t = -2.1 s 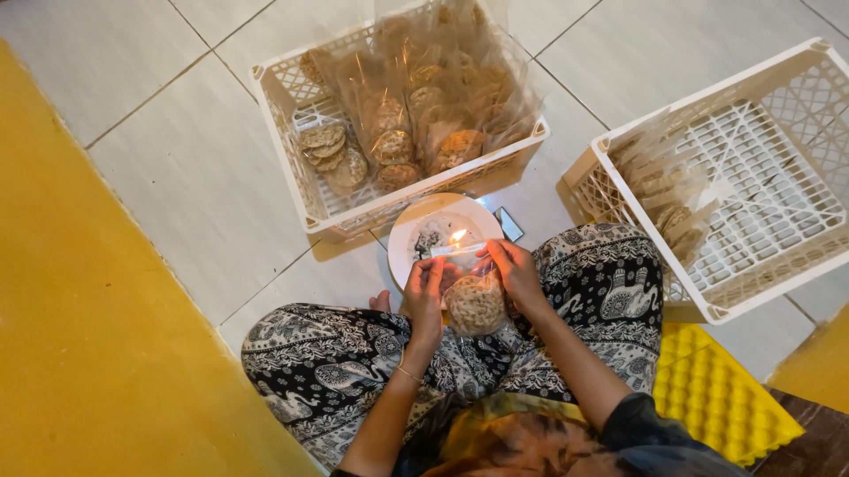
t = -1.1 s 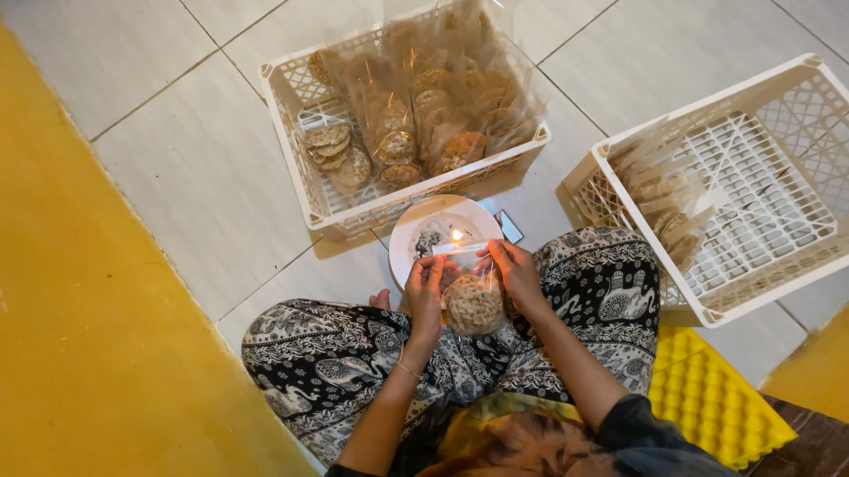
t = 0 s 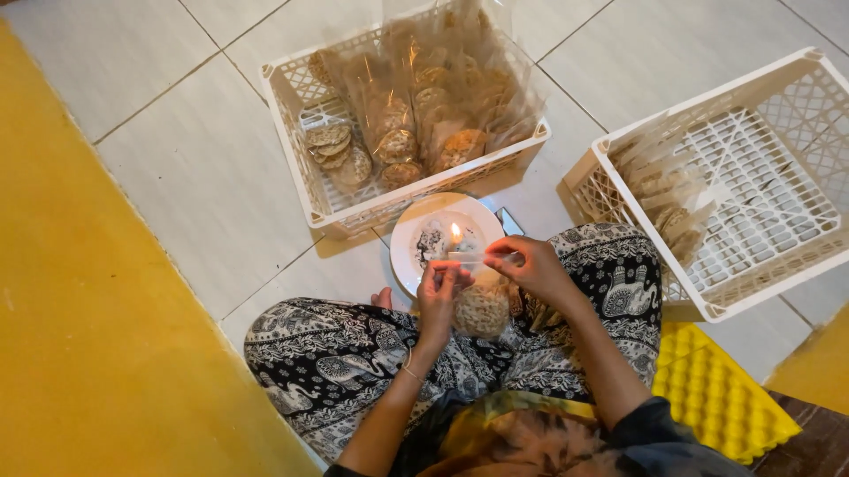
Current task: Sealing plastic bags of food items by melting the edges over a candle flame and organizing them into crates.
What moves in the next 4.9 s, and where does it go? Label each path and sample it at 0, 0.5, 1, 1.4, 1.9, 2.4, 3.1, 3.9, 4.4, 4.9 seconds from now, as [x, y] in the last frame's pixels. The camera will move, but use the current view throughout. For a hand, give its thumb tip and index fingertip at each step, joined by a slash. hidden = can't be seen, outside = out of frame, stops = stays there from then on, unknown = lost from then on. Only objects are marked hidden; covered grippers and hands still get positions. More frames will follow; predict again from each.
clear plastic bag of round crackers: [480, 302] [483, 306] [477, 304] [470, 295] [469, 294] [470, 292] [472, 292] [481, 300] [489, 314] [493, 316]
left hand: [454, 265]/[458, 268] [459, 269]/[463, 269] [449, 266]/[454, 267] [438, 259]/[443, 263] [435, 254]/[441, 261] [436, 253]/[443, 260] [444, 250]/[449, 257] [457, 261]/[460, 267] [476, 272]/[478, 280] [480, 273]/[482, 282]
right hand: [484, 264]/[484, 257] [483, 265]/[482, 264] [481, 263]/[478, 261] [494, 248]/[486, 266] [492, 242]/[483, 258] [492, 241]/[485, 258] [500, 242]/[493, 258] [500, 247]/[492, 248] [492, 276]/[490, 273] [486, 276]/[487, 271]

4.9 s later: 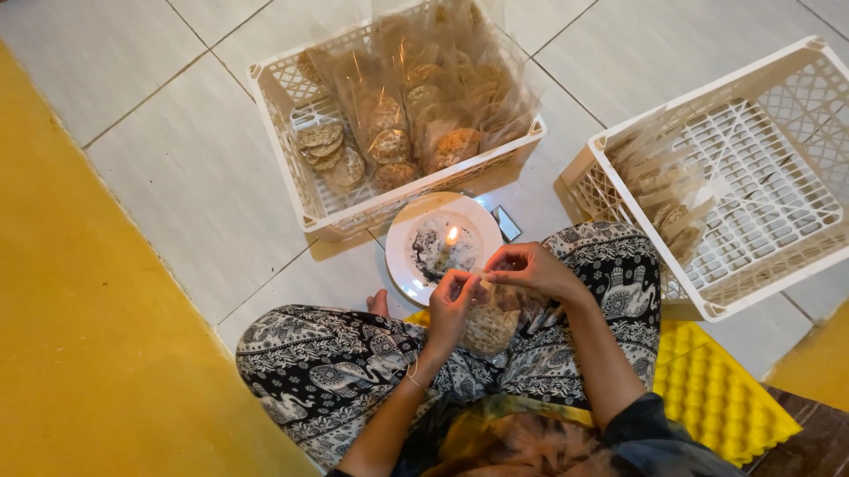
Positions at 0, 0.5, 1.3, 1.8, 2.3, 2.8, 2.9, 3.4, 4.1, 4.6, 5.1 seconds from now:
clear plastic bag of round crackers: [490, 318] [489, 318] [489, 318] [493, 315] [480, 305] [474, 299] [473, 298] stops
left hand: [476, 275]/[478, 283] [474, 274]/[476, 284] [474, 274]/[476, 283] [476, 270]/[477, 282] [451, 266]/[455, 276] [442, 257]/[448, 269] [442, 256]/[447, 267] [437, 251]/[442, 263] [437, 251]/[442, 261] [440, 251]/[445, 261] [443, 250]/[448, 261]
right hand: [482, 278]/[483, 273] [488, 271]/[486, 262] [489, 278]/[486, 251] [490, 274]/[487, 254] [480, 261]/[480, 270] [477, 255]/[477, 266] [475, 255]/[475, 265] [473, 248]/[474, 259] stops

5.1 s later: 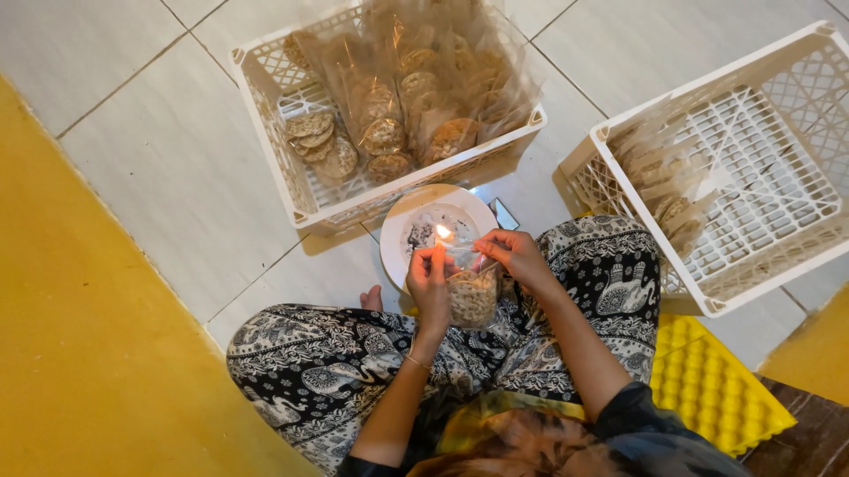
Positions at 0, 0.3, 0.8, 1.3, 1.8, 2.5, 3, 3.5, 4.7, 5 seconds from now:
clear plastic bag of round crackers: [471, 290] [472, 290] [476, 294] [488, 309] [490, 310] [490, 313] [476, 302] stops
left hand: [439, 247]/[444, 259] [439, 246]/[444, 255] [446, 249]/[450, 259] [469, 262]/[471, 272] [474, 266]/[476, 275] [471, 266]/[474, 278] [449, 257]/[451, 262] [441, 252]/[446, 259] stops
right hand: [476, 244]/[475, 253] [475, 243]/[475, 251] [482, 248]/[483, 260] [489, 269]/[486, 263] [482, 270]/[481, 264] [478, 260]/[476, 262] [478, 256]/[473, 262] [473, 248]/[471, 256] [477, 243]/[472, 248] [483, 245]/[477, 252]

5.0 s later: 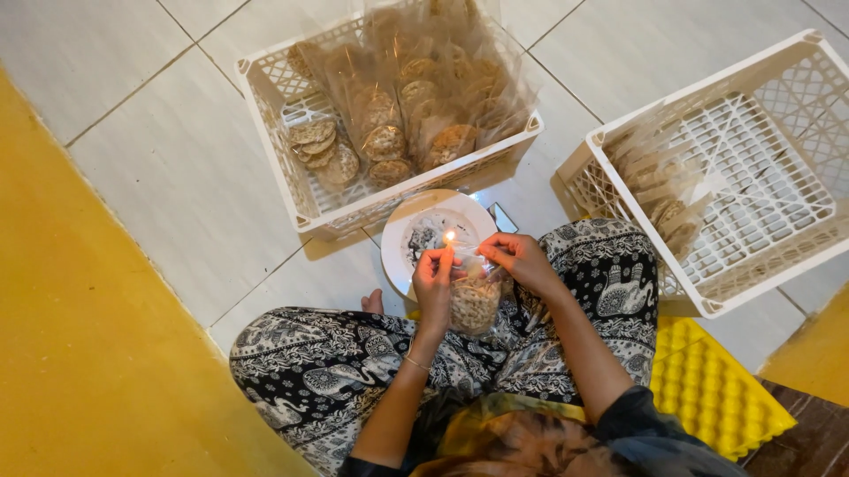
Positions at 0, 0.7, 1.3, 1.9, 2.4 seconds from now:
clear plastic bag of round crackers: [475, 297] [491, 318] [493, 320] [496, 320] [508, 311]
left hand: [447, 250]/[451, 257] [482, 266]/[481, 276] [483, 268]/[483, 280] [482, 269]/[482, 280] [488, 278]/[490, 292]
right hand: [483, 247]/[477, 254] [486, 270]/[485, 268] [489, 267]/[485, 267] [490, 274]/[485, 249] [506, 263]/[504, 240]

